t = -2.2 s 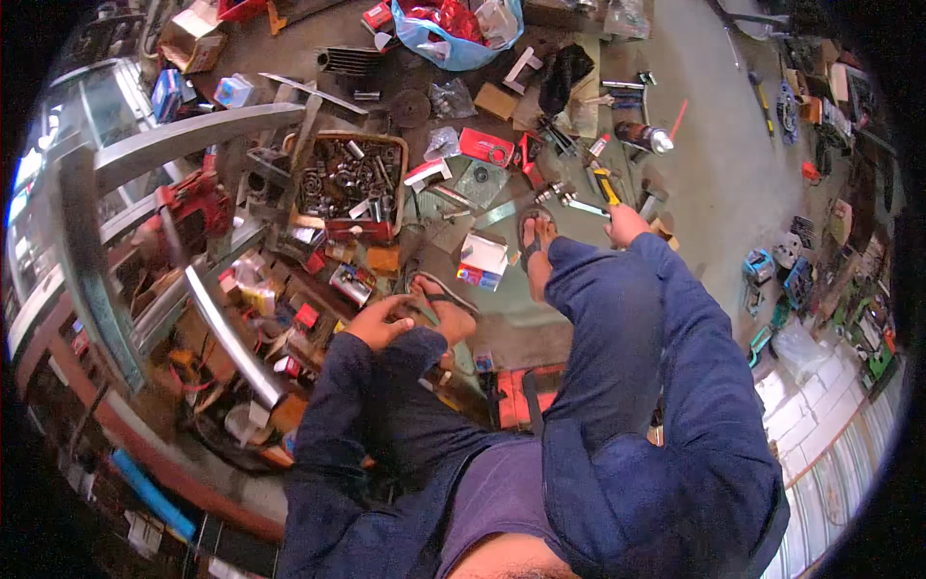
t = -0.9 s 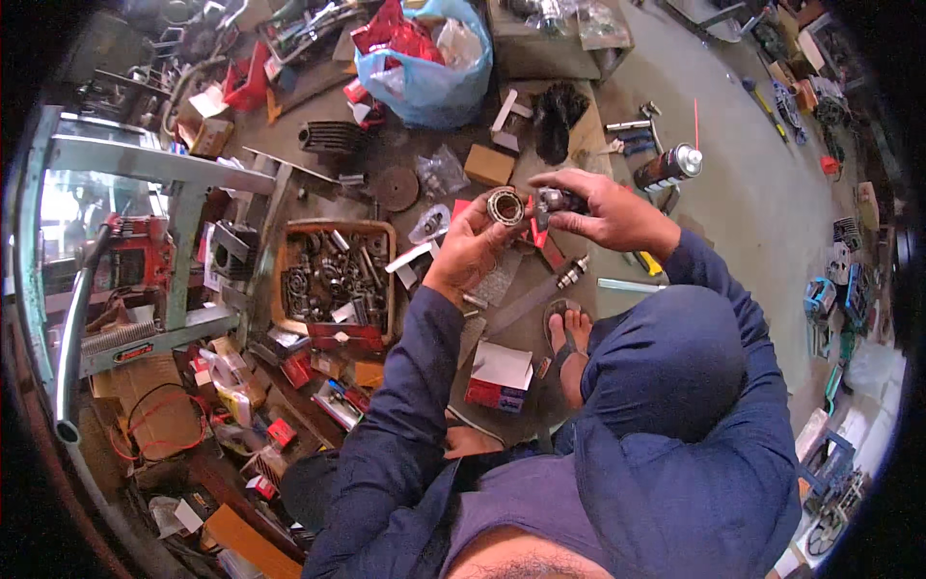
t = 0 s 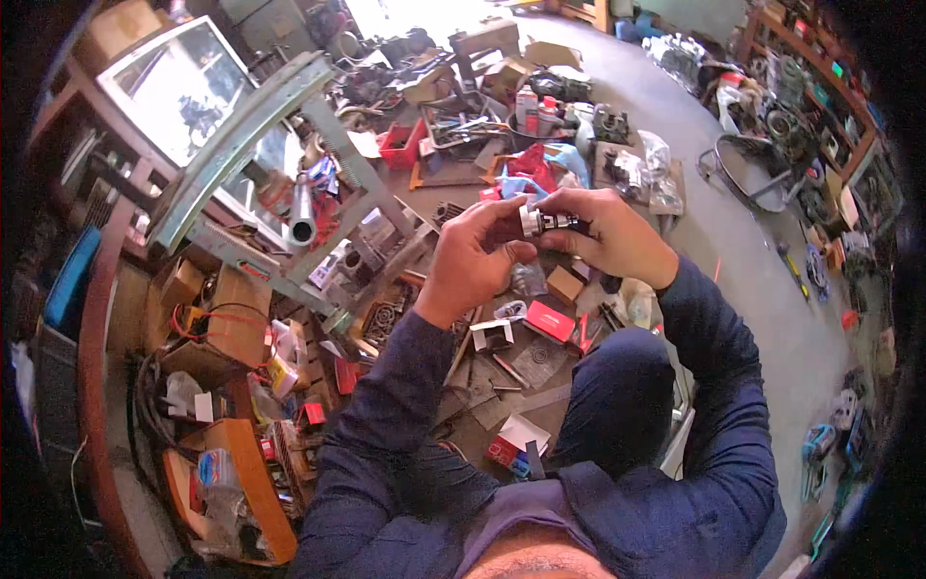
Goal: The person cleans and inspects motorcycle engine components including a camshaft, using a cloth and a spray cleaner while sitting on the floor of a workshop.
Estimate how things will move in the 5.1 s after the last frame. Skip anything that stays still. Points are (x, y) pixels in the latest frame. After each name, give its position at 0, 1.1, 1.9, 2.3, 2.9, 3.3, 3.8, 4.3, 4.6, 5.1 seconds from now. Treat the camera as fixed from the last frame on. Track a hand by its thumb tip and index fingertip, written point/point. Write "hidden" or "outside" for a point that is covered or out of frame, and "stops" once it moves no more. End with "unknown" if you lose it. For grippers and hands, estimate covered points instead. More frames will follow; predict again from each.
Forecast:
steel camshaft: (557, 221) (319, 291) (324, 268) (318, 252) (299, 269) (302, 264) (308, 257) hidden hidden hidden
round ball bearing: (530, 220) hidden hidden hidden hidden hidden (313, 255) hidden hidden hidden
red rectangular metal plate: (406, 369) (406, 369) (406, 369) (406, 369) (406, 369) (406, 369) (390, 360) (397, 309) (414, 308) (430, 310)
left hand: (532, 247)/(525, 202) (333, 293)/(322, 288) (337, 275)/(327, 265) (336, 256)/(323, 245) (313, 270)/(296, 257) (316, 266)/(299, 256) (321, 261)/(306, 245) (293, 278)/(271, 272) (303, 273)/(286, 263) (304, 261)/(287, 249)
right hand: (550, 242)/(544, 208) (405, 284)/(409, 286) (418, 305)/(425, 304) (456, 301)/(456, 294) (437, 311)/(437, 306) (440, 318)/(452, 321) (407, 362)/(407, 355) (425, 317)/(418, 299) (447, 299)/(434, 289) (416, 367)/(414, 353)

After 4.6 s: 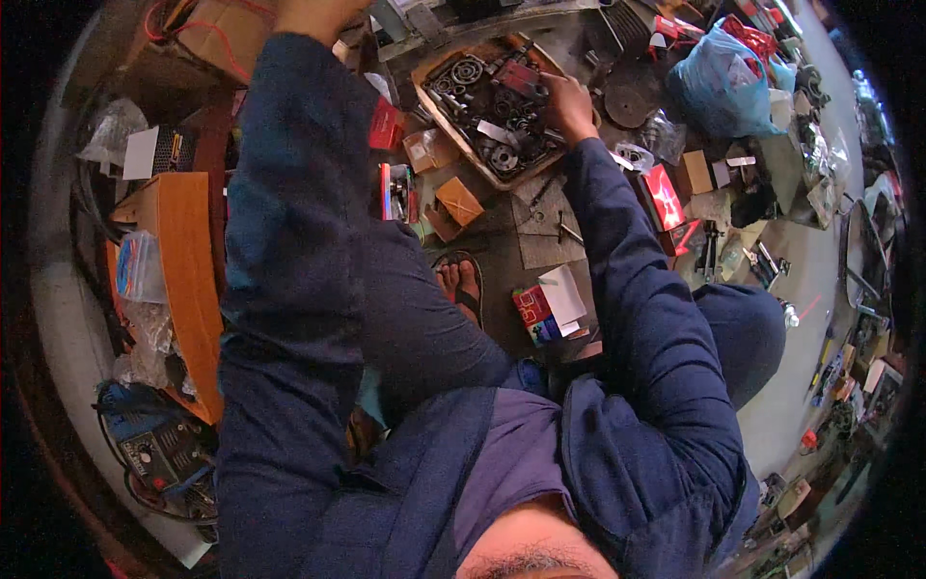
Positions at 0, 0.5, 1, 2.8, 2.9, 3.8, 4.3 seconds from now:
red rectangular metal plate: (522, 80) (548, 94) stops
flat grey steel bar: hidden hidden hidden (443, 32) (443, 32) (446, 7) outside
right hand: (554, 94)/(543, 74) (474, 150)/(478, 132) (441, 172)/(460, 131) (419, 47)/(436, 57) (427, 40)/(444, 48) (457, 24)/(445, 31) (600, 14)/(610, 6)

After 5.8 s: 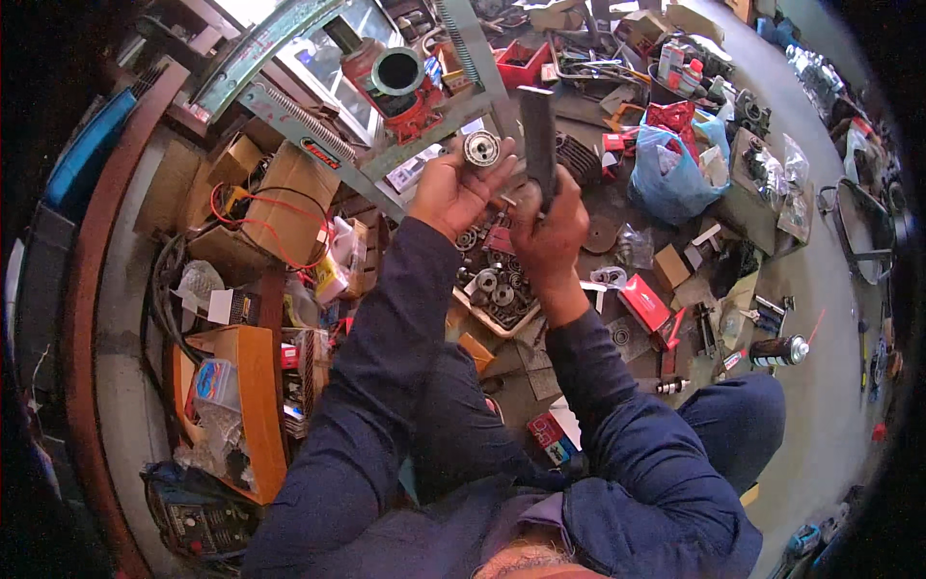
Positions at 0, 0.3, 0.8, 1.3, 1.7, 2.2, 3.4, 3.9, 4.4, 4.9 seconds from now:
steel camshaft: (480, 151) (475, 150) (458, 155) (424, 161) (424, 166) (447, 163) (439, 160) stops
round ball bearing: (482, 148) (475, 147) (461, 153) (430, 158) (430, 166) (448, 162) hidden hidden hidden hidden
flat grey steel bar: (538, 138) (521, 139) (513, 139) (444, 176) (447, 172) (469, 162) stops
left hand: (463, 137)/(486, 133) (459, 140)/(479, 131) (439, 136)/(460, 135) (409, 153)/(410, 144) (417, 157)/(422, 151) (429, 166)/(441, 158) (437, 157)/(432, 144) (447, 168)/(435, 155) stops
right hand: (515, 179)/(531, 159) (512, 181)/(529, 163) (514, 171)/(522, 160) (445, 192)/(445, 194) (451, 184)/(458, 196) (477, 173)/(478, 174) (468, 180)/(472, 166) stops

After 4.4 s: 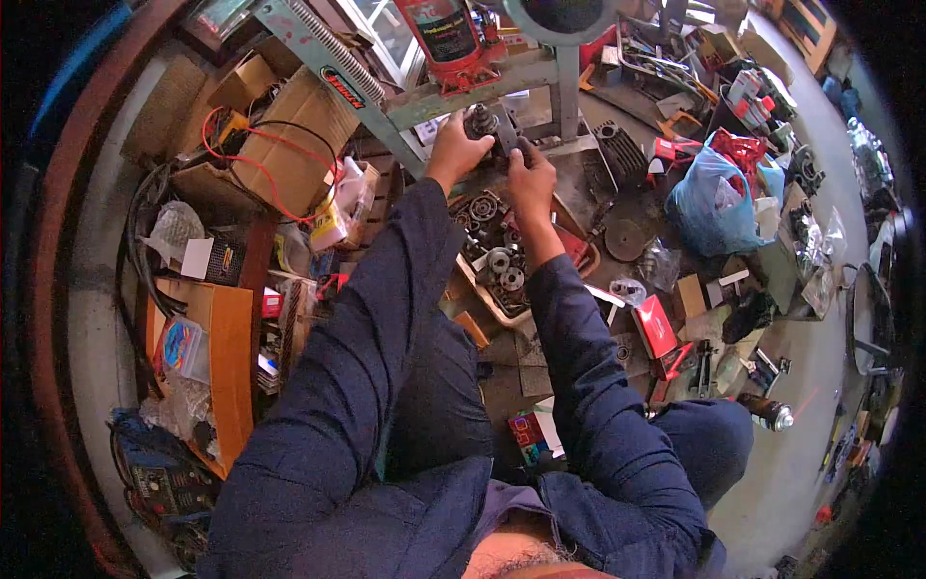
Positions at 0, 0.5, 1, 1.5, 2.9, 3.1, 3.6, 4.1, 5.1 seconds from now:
steel pipe jack handle: (557, 12) (557, 12) (557, 12) (557, 12) (557, 12) (557, 12) (557, 12) (466, 22) (524, 43)
left hand: (491, 137)/(472, 113) (491, 135)/(473, 115) (495, 141)/(468, 104) (499, 138)/(472, 112) (507, 134)/(481, 114) (503, 134)/(476, 113) (507, 142)/(458, 107) (486, 195)/(458, 162) (514, 227)/(481, 207)
right hand: (517, 150)/(522, 139) (516, 149)/(523, 138) (516, 149)/(523, 139) (521, 149)/(526, 136) (527, 150)/(532, 141) (523, 150)/(528, 141) (548, 123)/(577, 105) (545, 79)/(548, 27) (569, 122)/(564, 94)

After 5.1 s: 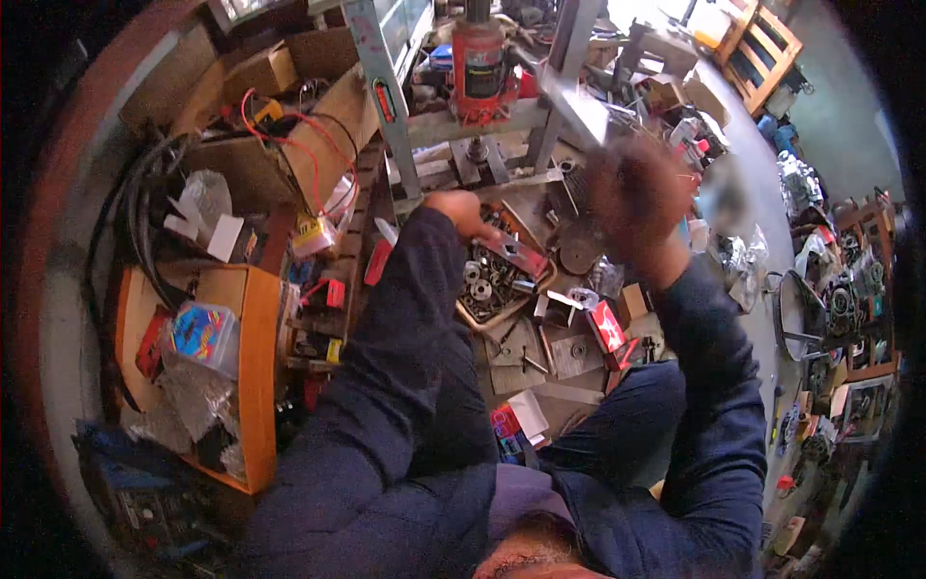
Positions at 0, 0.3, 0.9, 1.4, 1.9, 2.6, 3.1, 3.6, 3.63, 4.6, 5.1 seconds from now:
steel pipe jack handle: (579, 111) (596, 39) (582, 30) (590, 62) (562, 96) (541, 133) (538, 111) (558, 72) (574, 48) (570, 39) (559, 29)
left hand: (497, 240)/(463, 224) (499, 244)/(473, 225) (508, 250)/(489, 238) (518, 256)/(507, 240) (516, 255)/(502, 240) (521, 255)/(510, 234) (509, 252)/(499, 234) (517, 253)/(500, 236) (518, 254)/(499, 238) (524, 267)/(504, 249) (518, 265)/(497, 250)
right hand: (589, 163)/(594, 147) (579, 77)/(596, 54) (567, 57)/(595, 49) (573, 106)/(590, 93) (556, 147)/(569, 128) (549, 205)/(551, 182) (548, 171)/(555, 150) (570, 117)/(581, 101) (580, 49)/(600, 35) (576, 75)/(592, 54) (573, 68)/(584, 36)

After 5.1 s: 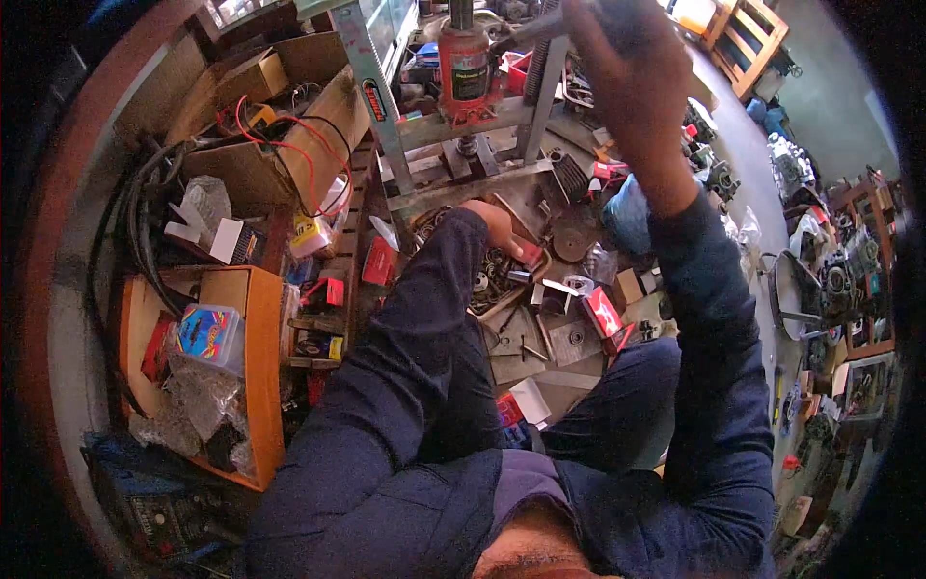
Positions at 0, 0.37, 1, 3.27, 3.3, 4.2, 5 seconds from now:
steel pipe jack handle: (550, 26) (542, 93) (558, 87) (562, 53) (563, 56) (536, 154) (536, 154)
left hand: (517, 255)/(496, 242) (502, 240)/(483, 230) (508, 244)/(493, 231) (509, 249)/(492, 237) (511, 251)/(492, 236) (460, 153)/(449, 146) (454, 153)/(440, 145)
right hand: (564, 63)/(574, 32) (543, 146)/(549, 120) (546, 143)/(558, 122) (577, 98)/(593, 77) (575, 104)/(591, 84) (481, 111)/(469, 127) (466, 116)/(471, 117)

